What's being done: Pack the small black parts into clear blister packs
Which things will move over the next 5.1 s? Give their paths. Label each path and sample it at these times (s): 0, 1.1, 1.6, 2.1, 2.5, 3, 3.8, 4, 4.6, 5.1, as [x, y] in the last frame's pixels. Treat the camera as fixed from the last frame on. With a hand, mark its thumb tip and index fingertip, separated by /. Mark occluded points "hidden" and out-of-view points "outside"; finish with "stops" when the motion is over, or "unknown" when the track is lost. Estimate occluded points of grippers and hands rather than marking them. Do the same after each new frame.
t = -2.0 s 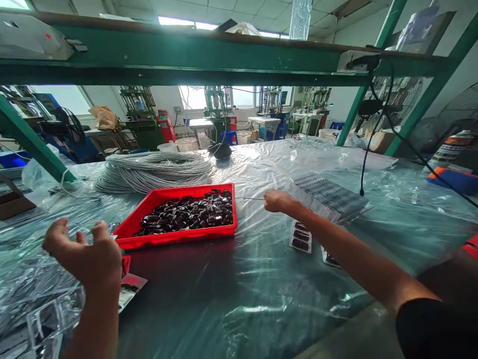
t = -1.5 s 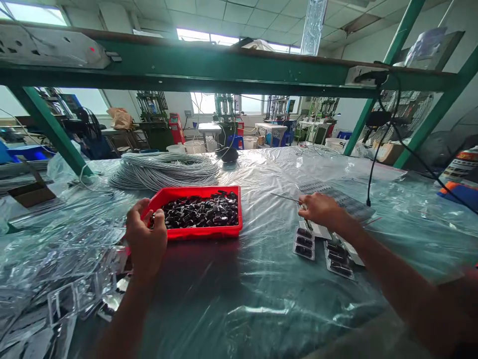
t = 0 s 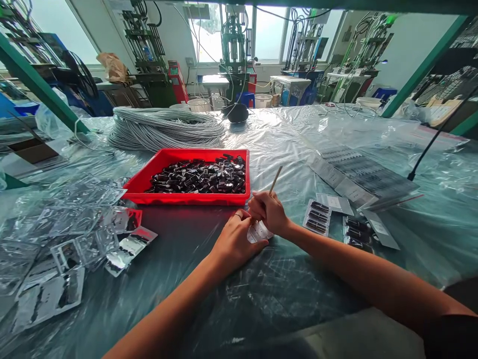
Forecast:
thin wooden stick: [270, 192] [278, 196] [272, 197] [279, 199] [289, 196] [274, 206] [280, 199] [280, 199] [281, 200] [283, 202]
clear blister pack with white backing: [258, 231] [263, 235] [262, 235] [262, 236] [265, 234] [260, 237] [258, 206] [244, 197] [192, 181] [193, 175]
left hand: [264, 242]/[260, 222] [272, 244]/[262, 227] [270, 242]/[261, 224] [271, 245]/[258, 224] [272, 246]/[258, 228] [272, 244]/[257, 229] [255, 213]/[252, 201] [236, 199]/[241, 194] [183, 178]/[184, 174] [183, 176]/[187, 175]
right hand: [251, 191]/[267, 212] [259, 189]/[263, 211] [253, 193]/[258, 213] [258, 202]/[271, 221] [265, 189]/[270, 209] [254, 200]/[259, 221] [277, 192]/[275, 195] [249, 196]/[242, 185] [193, 173]/[196, 173] [200, 189]/[193, 167]

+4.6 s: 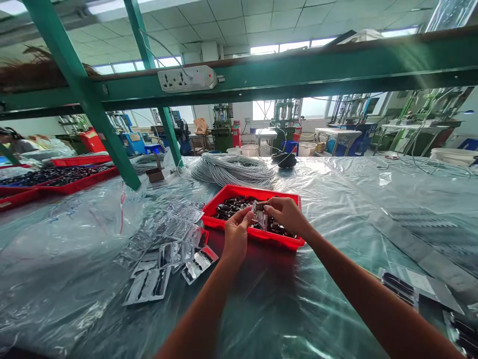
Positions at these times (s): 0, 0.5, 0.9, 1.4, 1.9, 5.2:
thin wooden stick: [353, 253] [361, 254] [361, 254] [361, 254] [361, 254] [400, 237]
clear blister pack with white backing: [258, 214] [261, 209] [257, 211] [254, 210] [251, 208] hidden
clear blister pack with white backing: [433, 289] [433, 289] [433, 289] [433, 289] [433, 289] [342, 280]
left hand: [255, 211]/[252, 207] [257, 209]/[256, 209] [262, 215]/[261, 210] [258, 213]/[255, 214] [261, 212]/[255, 208] [312, 286]/[313, 266]
right hand: [261, 208]/[261, 208] [262, 222]/[260, 203] [258, 221]/[259, 208] [269, 212]/[265, 209] [259, 220]/[257, 201] [345, 205]/[347, 239]

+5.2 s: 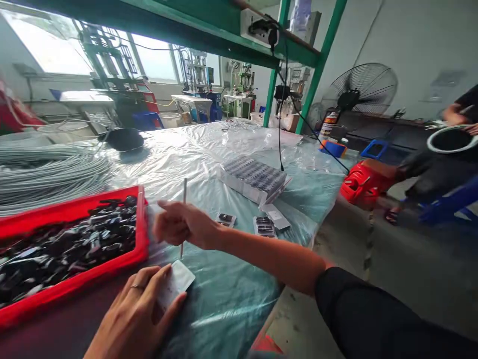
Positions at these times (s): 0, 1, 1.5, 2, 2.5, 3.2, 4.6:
thin wooden stick: [183, 218] [147, 268] [162, 252] [147, 259] [149, 255] [170, 234] [183, 223]
clear blister pack with white backing: [174, 284] [155, 313] [158, 303] [158, 305] [159, 309] [155, 302] [144, 295]
left hand: [173, 294]/[171, 270] [187, 294]/[176, 280] [187, 300]/[171, 282] [189, 296]/[174, 274] [187, 295]/[175, 275] [186, 311]/[162, 278] [175, 296]/[163, 258]
right hand: [149, 198]/[160, 240] [120, 275]/[162, 289] [148, 231]/[170, 260] [127, 247]/[154, 278] [130, 253]/[150, 281] [154, 227]/[178, 246] [173, 221]/[176, 218]

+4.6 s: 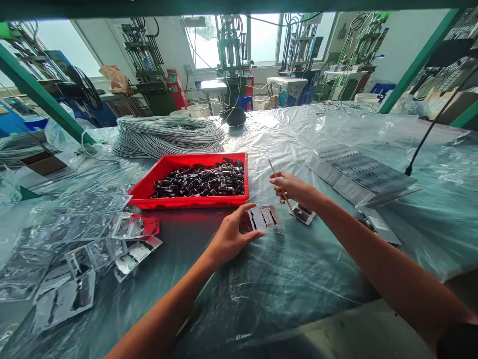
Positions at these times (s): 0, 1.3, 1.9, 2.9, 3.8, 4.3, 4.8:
thin wooden stick: [280, 185] hidden hidden hidden hidden hidden [281, 176]
clear blister pack with white backing: [262, 218] [219, 190] [209, 186] [200, 183] [188, 185] [111, 188] [118, 193]
left hand: [266, 234]/[258, 206] [210, 189]/[209, 189] [217, 190]/[217, 185] [204, 185]/[203, 182] [211, 189]/[208, 183] [123, 187]/[107, 175] [130, 188]/[104, 170]
right hand: [268, 182]/[269, 180] [224, 173]/[221, 162] [222, 197]/[213, 185] [213, 197]/[208, 171] [214, 188]/[208, 182] [244, 170]/[241, 161] [279, 177]/[278, 177]

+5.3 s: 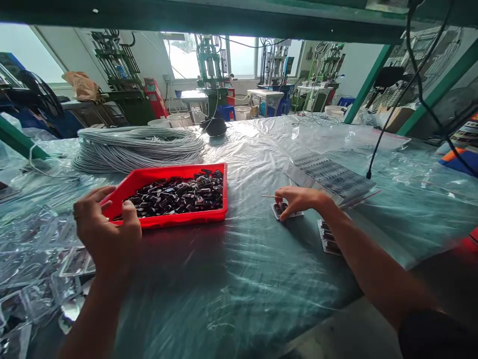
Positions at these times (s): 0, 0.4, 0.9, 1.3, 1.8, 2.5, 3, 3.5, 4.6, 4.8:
thin wooden stick: [278, 197] [260, 214] [274, 196] [270, 198] [269, 200] [259, 201] [254, 204] [257, 198] [263, 205] [276, 198]
clear blister pack with white backing: [286, 210] [270, 245] [254, 243] [253, 242] [253, 241] [255, 241] [251, 244] [255, 240] [260, 242] [256, 243]
left hand: [133, 206]/[114, 185] [184, 212]/[187, 205] [258, 265]/[242, 248] [257, 255]/[251, 230] [255, 256]/[256, 237] [254, 254]/[253, 242] [254, 254]/[252, 242] [255, 255]/[254, 239] [259, 255]/[254, 241] [257, 261]/[248, 236]
right hand: [284, 221]/[279, 207] [263, 218]/[254, 221] [254, 187]/[249, 201] [259, 179]/[261, 207] [255, 189]/[264, 213] [244, 189]/[254, 210] [238, 202]/[243, 223] [244, 191]/[253, 209] [244, 202]/[267, 214] [256, 184]/[272, 208]

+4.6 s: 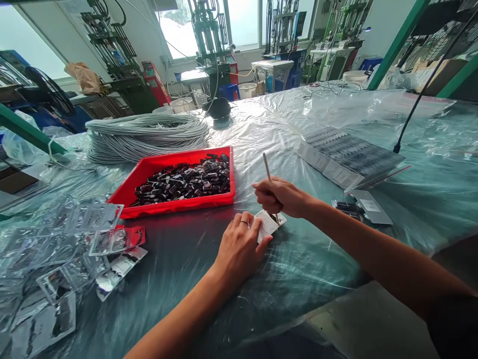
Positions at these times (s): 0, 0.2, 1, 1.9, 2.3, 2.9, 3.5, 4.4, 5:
thin wooden stick: [270, 185] [284, 178] [264, 190] [274, 192] [267, 201] [258, 208] [282, 176] [265, 189] [290, 189]
clear blister pack with white backing: [268, 224] [265, 225] [262, 228] [261, 228] [260, 230] [258, 232] [265, 221] [263, 221] [227, 195]
left hand: [268, 236]/[262, 222] [267, 242]/[257, 218] [266, 238]/[255, 223] [266, 239]/[255, 219] [269, 239]/[255, 221] [267, 238]/[254, 220] [264, 237]/[253, 217] [262, 235]/[254, 214] [224, 204]/[222, 188]
right hand: [250, 184]/[276, 196] [262, 164]/[281, 189] [244, 184]/[264, 203] [252, 181]/[271, 207] [244, 192]/[263, 219] [237, 201]/[258, 224] [264, 163]/[284, 181] [252, 179]/[270, 193] [242, 190]/[231, 178]

